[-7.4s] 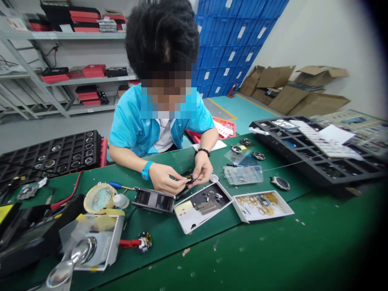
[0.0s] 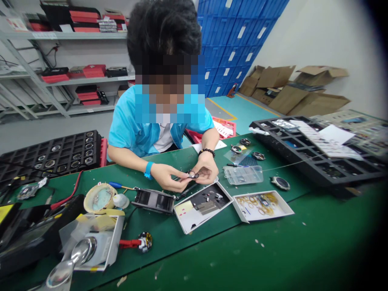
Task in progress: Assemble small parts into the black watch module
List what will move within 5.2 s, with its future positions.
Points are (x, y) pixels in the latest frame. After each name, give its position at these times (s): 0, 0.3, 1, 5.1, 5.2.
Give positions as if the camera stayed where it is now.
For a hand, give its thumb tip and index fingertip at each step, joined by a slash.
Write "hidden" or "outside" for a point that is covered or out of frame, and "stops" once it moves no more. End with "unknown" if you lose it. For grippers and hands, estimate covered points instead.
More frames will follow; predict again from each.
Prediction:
black watch module: (193, 175) (191, 175) (190, 180) (198, 190) (199, 188)
white glue tube with yellow tip: (259, 131) (259, 131) (259, 131) (224, 150) (224, 147)
thin black tweezers: (179, 179) (178, 179) (176, 181) (155, 186) (155, 186)
left hand: (187, 177)/(192, 179) (185, 176)/(190, 184) (182, 181)/(184, 186) (246, 145)/(244, 143) (245, 140)/(244, 139)

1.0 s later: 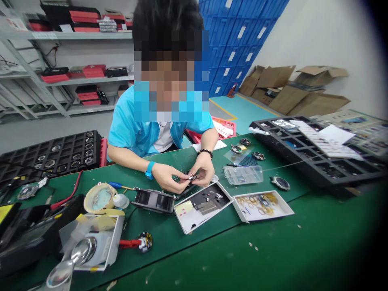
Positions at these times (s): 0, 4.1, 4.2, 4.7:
black watch module: (192, 177) (200, 187) (201, 186) (205, 187)
white glue tube with yellow tip: (259, 131) (229, 144) (229, 141) (228, 131)
thin black tweezers: (178, 179) (157, 183) stops
left hand: (184, 178)/(187, 183) (249, 142)/(247, 140) (248, 136)/(247, 136) (232, 133)/(243, 131)
right hand: (187, 176)/(191, 182) (186, 196)/(193, 197) (185, 194)/(192, 196) (195, 190)/(196, 194)

